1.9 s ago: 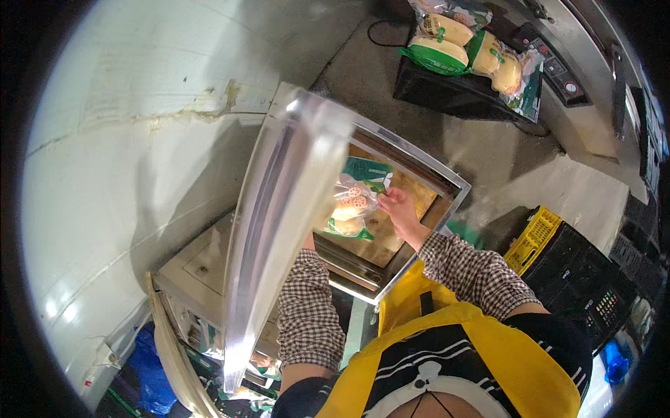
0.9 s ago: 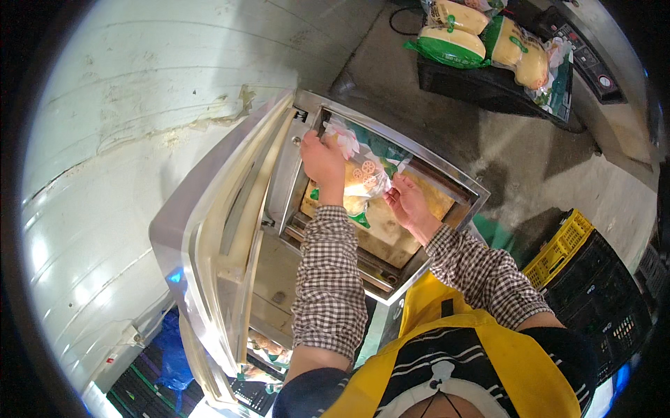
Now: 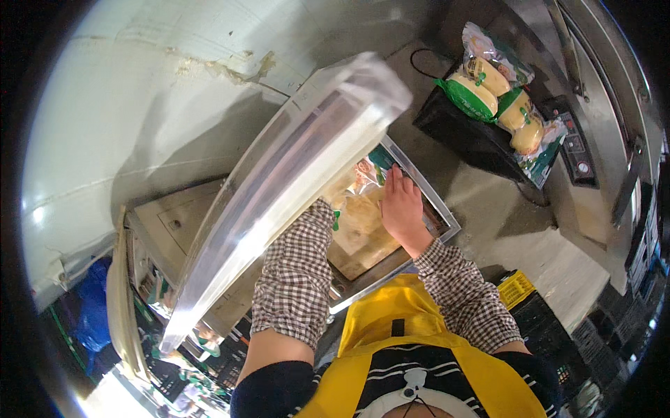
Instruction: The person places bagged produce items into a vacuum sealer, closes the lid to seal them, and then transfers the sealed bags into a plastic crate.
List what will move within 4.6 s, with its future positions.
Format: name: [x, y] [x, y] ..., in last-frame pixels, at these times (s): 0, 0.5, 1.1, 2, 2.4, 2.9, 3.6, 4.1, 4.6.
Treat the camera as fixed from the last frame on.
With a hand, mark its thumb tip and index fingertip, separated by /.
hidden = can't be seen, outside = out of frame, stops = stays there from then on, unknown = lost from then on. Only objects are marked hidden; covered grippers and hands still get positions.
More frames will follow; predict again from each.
green and clear bag of lotus root: [356, 183] [360, 184] [358, 103] stops
green and clear bag of lotus root: hidden hidden [188, 337] [188, 337] [193, 333] [190, 343] [271, 242] [381, 160] [386, 138]
left hand: [351, 135]/[350, 122] [382, 172]/[384, 168] [223, 323]/[216, 325] [211, 326]/[219, 334] [198, 323]/[199, 322] [189, 339]/[188, 340] [283, 242]/[272, 247] [338, 168]/[353, 166] [364, 153]/[360, 135]
right hand: [386, 199]/[393, 171] [411, 183]/[412, 175] [355, 164]/[348, 152] [320, 178]/[326, 171] [336, 174]/[330, 171] [320, 230]/[319, 216] [286, 212]/[285, 206] [380, 148]/[378, 152] [394, 146]/[396, 132]

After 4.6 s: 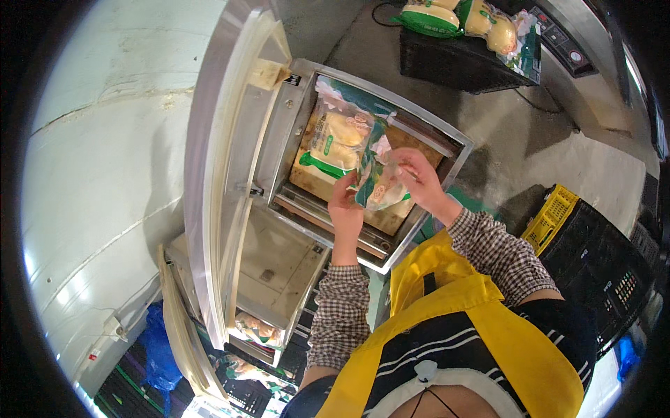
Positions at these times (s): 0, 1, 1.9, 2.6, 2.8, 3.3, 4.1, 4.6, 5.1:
green and clear bag of lotus root: [382, 180] [382, 179] [397, 161] [402, 159] [402, 158] [401, 158] [388, 162] stops
flat clear vacuum sealer lid: [228, 162] [228, 162] [228, 162] [228, 162] [228, 162] [228, 162] [228, 162] [340, 176] [346, 163]
left hand: [367, 190]/[354, 171] [334, 183]/[339, 182] [375, 106]/[374, 116] [375, 110]/[369, 118] [371, 111]/[366, 115] [377, 124]/[368, 116] [326, 249]/[290, 249] [338, 271]/[295, 265] [403, 238]/[361, 233]
right hand: [396, 172]/[393, 154] [422, 162]/[420, 160] [442, 158]/[438, 163] [444, 162]/[437, 144] [444, 161]/[438, 148] [448, 162]/[438, 149] [448, 155]/[441, 141] [425, 53]/[416, 64] [440, 110]/[452, 121]

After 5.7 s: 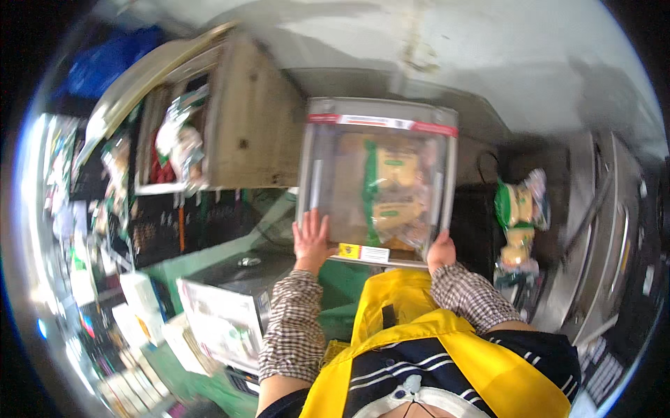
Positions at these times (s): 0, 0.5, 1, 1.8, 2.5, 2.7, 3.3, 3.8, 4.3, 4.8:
flat clear vacuum sealer lid: [377, 183] [382, 174] [380, 167] [383, 187] [381, 182] [376, 180] [379, 182] [368, 178] stops
green and clear bag of lotus root: [518, 204] [518, 204] [518, 204] [518, 204] [518, 204] [518, 204] [518, 204] [518, 204] [516, 204] [474, 249]
green and clear bag of lotus root: [516, 254] [516, 254] [516, 254] [516, 254] [516, 254] [516, 254] [516, 254] [516, 254] [512, 248] [510, 235]
left hand: [338, 249]/[326, 214] [381, 341]/[365, 337] [393, 329]/[384, 328] [399, 230]/[398, 252] [402, 232]/[400, 253] [402, 234]/[400, 255] [401, 230]/[401, 251] [424, 231]/[415, 233] [506, 225]/[522, 188] [478, 253]/[475, 233]
right hand: [445, 230]/[441, 240] [451, 213]/[442, 227] [427, 209]/[434, 210] [445, 230]/[443, 241] [420, 229]/[417, 250] [418, 232]/[416, 251] [416, 231]/[415, 248] [460, 250]/[467, 240] [495, 254]/[522, 233] [507, 235]/[528, 213]

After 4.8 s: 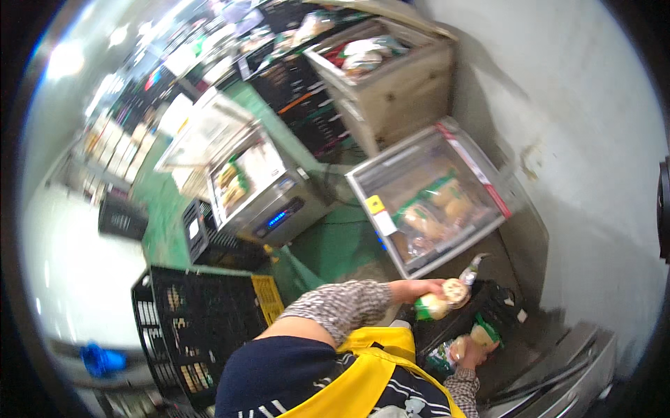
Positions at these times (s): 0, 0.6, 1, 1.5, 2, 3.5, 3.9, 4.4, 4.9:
green and clear bag of lotus root: [445, 296] [136, 311] [162, 344] [184, 357] [181, 354] hidden hidden [171, 338] [171, 338]
green and clear bag of lotus root: [471, 343] [266, 339] [138, 288] [179, 334] [154, 320] hidden hidden hidden hidden
green and clear bag of lotus root: [234, 191] [234, 191] [234, 191] [234, 191] [234, 191] [186, 215] [132, 299] [177, 319] [191, 311]
green and clear bag of lotus root: [227, 175] [227, 175] [227, 175] [227, 175] [227, 175] [199, 187] [181, 216] [155, 224] [129, 265]
left hand: [446, 293]/[456, 290] [138, 315]/[135, 295] [172, 353]/[156, 338] [187, 357]/[185, 345] [178, 357]/[177, 349] [187, 211]/[185, 223] [135, 300]/[130, 309] [172, 321]/[170, 313] [182, 304]/[183, 299]
right hand: [469, 339]/[499, 340] [327, 251]/[348, 227] [130, 283]/[138, 274] [179, 340]/[168, 322] [147, 314]/[146, 311] [204, 194]/[201, 182] [182, 218]/[183, 212] [155, 232]/[156, 220] [126, 267]/[133, 263]

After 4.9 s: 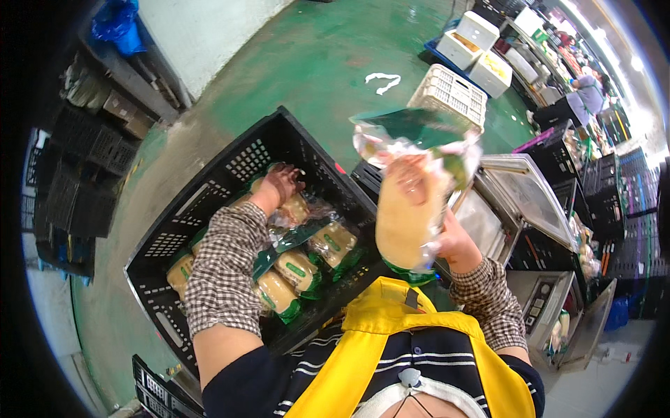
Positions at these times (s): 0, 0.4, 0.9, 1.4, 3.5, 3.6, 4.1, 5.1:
green and clear bag of lotus root: hidden [263, 189] [256, 199] [257, 198] [254, 202] [254, 202] [254, 202] hidden
green and clear bag of lotus root: [288, 207] [288, 204] [288, 201] [281, 199] [272, 193] [272, 193] [272, 193] hidden
green and clear bag of lotus root: [411, 204] [304, 230] [296, 176] [294, 174] [301, 175] [302, 178] [296, 180] hidden
left hand: [294, 192]/[299, 183] [280, 202]/[285, 185] [281, 209]/[275, 180] [274, 216]/[268, 190] [327, 211]/[326, 189] [330, 212]/[329, 190] [327, 214]/[318, 187] [401, 219]/[409, 191]
right hand: [430, 249]/[400, 182] [317, 221]/[289, 230] [306, 197]/[289, 175] [304, 201]/[291, 172] [347, 257]/[350, 252] [346, 263]/[348, 259] [325, 271]/[313, 252] [566, 245]/[566, 246]

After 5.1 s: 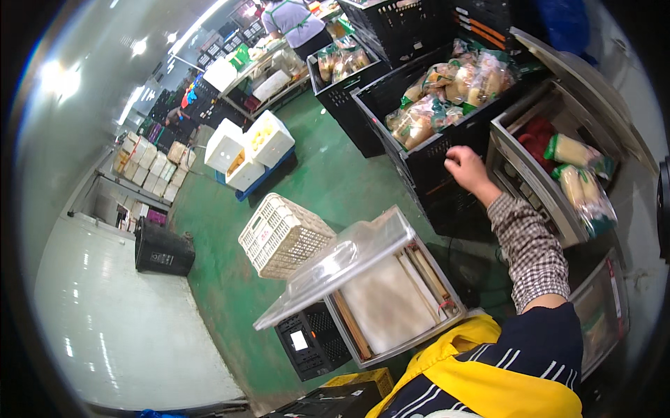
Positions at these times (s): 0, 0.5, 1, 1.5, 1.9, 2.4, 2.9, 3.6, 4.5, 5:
green and clear bag of lotus root: [417, 125] [417, 125] [471, 154] [407, 309] [401, 304] [402, 306] [389, 308] [387, 308] [393, 299] [393, 299]
domed clear vacuum sealer lid: [335, 266] [335, 266] [335, 266] [335, 266] [335, 266] [335, 266] [335, 266] [335, 266] [363, 258] [352, 308]
left hand: outside [415, 383]/[399, 373] [438, 291]/[420, 268] [417, 313]/[402, 300] [394, 309]/[386, 311] [380, 326]/[385, 325] [379, 335]/[381, 332] [366, 327]/[350, 331] [252, 328]/[250, 319] [324, 356]/[321, 354]
right hand: [441, 165]/[445, 157] [417, 108]/[427, 108] [513, 151]/[512, 141] [395, 299]/[397, 292] [367, 287]/[371, 283] [373, 283]/[374, 284] [350, 295]/[353, 293] [340, 294]/[348, 289] [383, 240]/[365, 219] [418, 308]/[404, 285]

